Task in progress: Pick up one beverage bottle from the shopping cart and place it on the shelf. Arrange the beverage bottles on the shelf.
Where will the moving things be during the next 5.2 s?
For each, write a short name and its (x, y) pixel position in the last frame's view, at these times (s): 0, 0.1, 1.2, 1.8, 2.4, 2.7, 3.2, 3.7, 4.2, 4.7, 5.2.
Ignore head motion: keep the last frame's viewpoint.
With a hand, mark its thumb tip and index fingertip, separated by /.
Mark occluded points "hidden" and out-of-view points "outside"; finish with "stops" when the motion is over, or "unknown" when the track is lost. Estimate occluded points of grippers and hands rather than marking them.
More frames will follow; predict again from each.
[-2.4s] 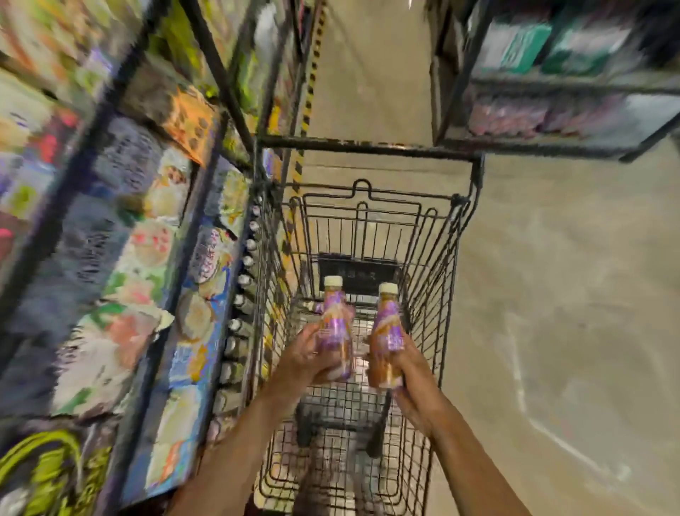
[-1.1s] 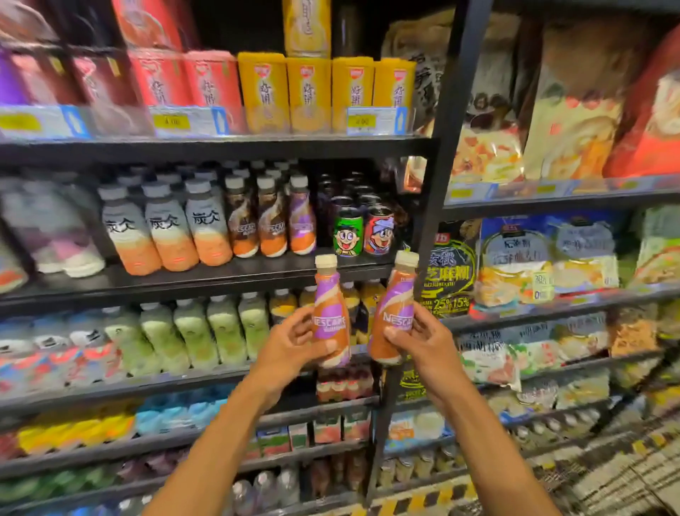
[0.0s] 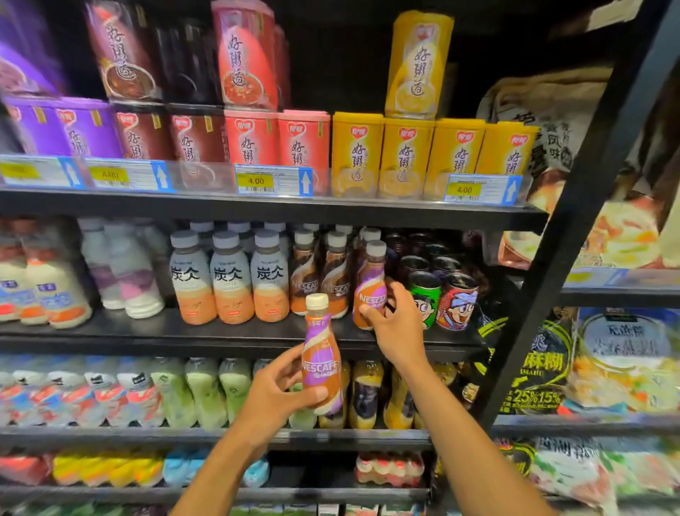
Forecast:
purple-label Nescafe bottle: (321, 356) (321, 358) (346, 367) (375, 297) (367, 298) (366, 296) (368, 287) (367, 278) (369, 279) hidden hidden
left hand: (332, 397)/(317, 349) (329, 397)/(316, 350) (351, 410)/(344, 357) (316, 378)/(313, 334) (309, 385)/(313, 337) (309, 384)/(313, 336) (310, 384)/(313, 336) (310, 383)/(313, 336) (351, 414)/(359, 363) outside outside
right hand: (361, 305)/(377, 289) (360, 302)/(374, 292) (349, 375)/(350, 363) (381, 310)/(377, 296) (372, 315)/(385, 283) (361, 348)/(364, 300) (370, 333)/(366, 293) (372, 322)/(369, 288) (409, 372)/(426, 332) outside outside

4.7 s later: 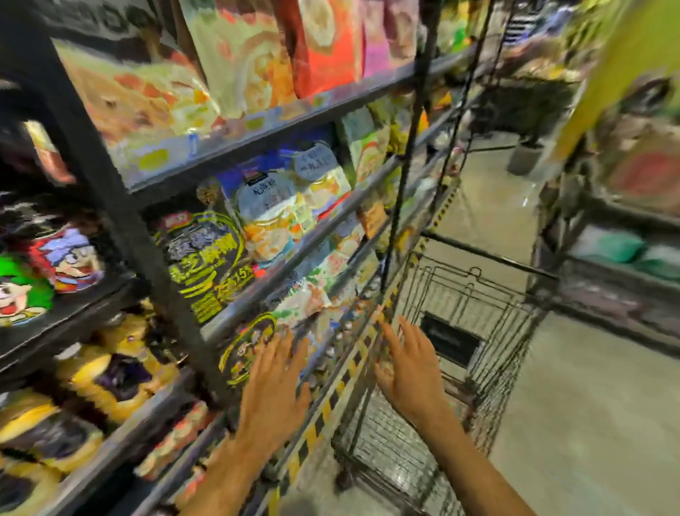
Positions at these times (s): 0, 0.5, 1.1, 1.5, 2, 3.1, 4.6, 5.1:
purple-label Nescafe bottle: hidden (417, 365) (417, 365) (417, 365) (412, 363) (434, 349) (164, 311) outside
left hand: (306, 385)/(303, 341) (410, 351)/(412, 324) (414, 341)/(419, 319) (416, 364)/(415, 344) (408, 395)/(397, 377) (415, 374)/(410, 353) (83, 459)/(16, 412) outside
right hand: (370, 363)/(385, 324) (459, 359)/(478, 334) (443, 344)/(459, 330) (426, 358)/(437, 347) (416, 375)/(424, 364) (423, 360)/(435, 352) (178, 352)/(168, 301) outside

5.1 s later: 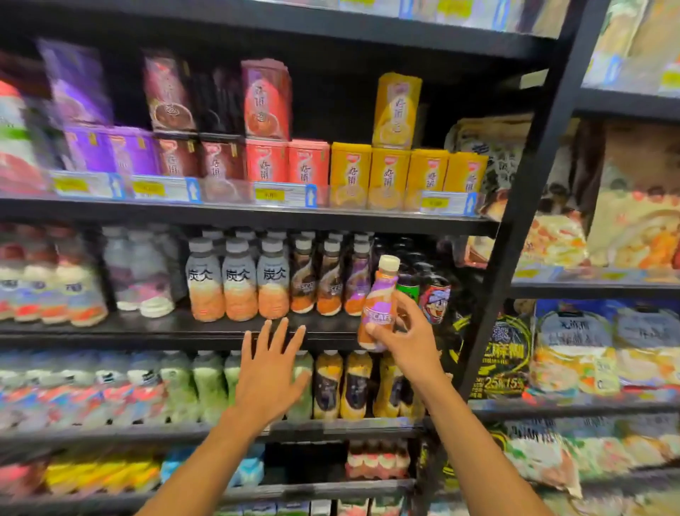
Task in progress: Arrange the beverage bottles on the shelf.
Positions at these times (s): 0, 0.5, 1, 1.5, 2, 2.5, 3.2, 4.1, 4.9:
purple-label Nescafe bottle: (379, 304) (364, 297) (358, 290) (357, 286) stops
left hand: (307, 375)/(299, 331) (302, 381)/(297, 334) (299, 390)/(298, 335) (299, 388)/(297, 334) (299, 386)/(297, 332) (299, 386)/(297, 331) (298, 384)/(297, 332) (298, 383)/(297, 331) (278, 378)/(279, 328)
right hand: (368, 325)/(386, 293) (356, 315)/(373, 284) (349, 309)/(369, 279) (348, 305)/(364, 285) (349, 299)/(369, 282) (364, 313)/(364, 281) (363, 284)/(381, 270) (365, 257)/(366, 246) (331, 260)/(332, 241)

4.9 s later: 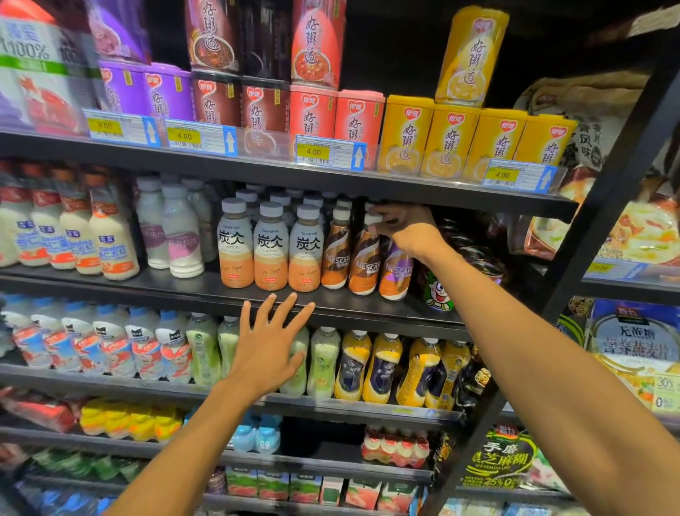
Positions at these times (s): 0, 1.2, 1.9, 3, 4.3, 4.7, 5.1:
left hand: (304, 353)/(309, 302) (305, 351)/(310, 303) (303, 346)/(304, 297) (293, 350)/(298, 300) (257, 347)/(263, 298) stops
right hand: (370, 234)/(373, 214) (390, 224)/(405, 233) (385, 225)/(390, 233) (339, 225)/(343, 209) (303, 225)/(304, 208) (310, 225)/(303, 205) (301, 224)/(303, 202)

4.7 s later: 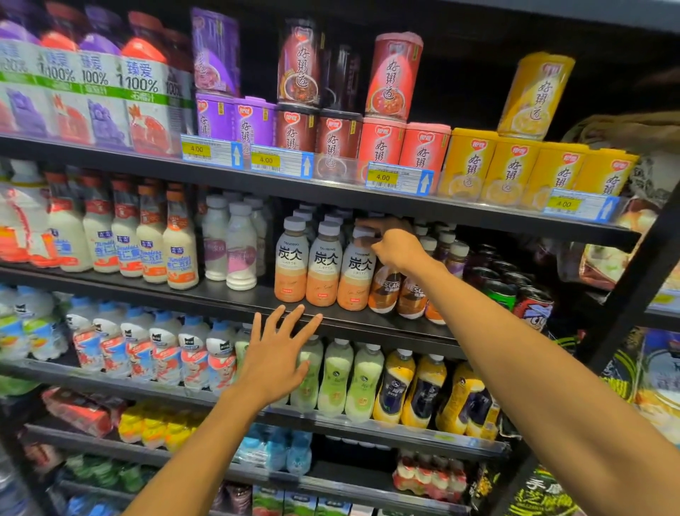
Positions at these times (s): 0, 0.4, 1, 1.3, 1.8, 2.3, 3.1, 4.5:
left hand: (310, 361)/(317, 311) (309, 362)/(317, 312) (312, 357)/(320, 311) (315, 353)/(320, 309) (334, 356)/(343, 312) (333, 360)/(342, 316) (346, 359)/(359, 316) (344, 361)/(358, 317)
right hand: (363, 245)/(356, 225) (356, 243)/(357, 223) (354, 244)/(359, 227) (363, 242)/(365, 222) (394, 250)/(393, 239) (404, 246)/(407, 248) (433, 255)/(422, 241) (467, 265)/(483, 278)

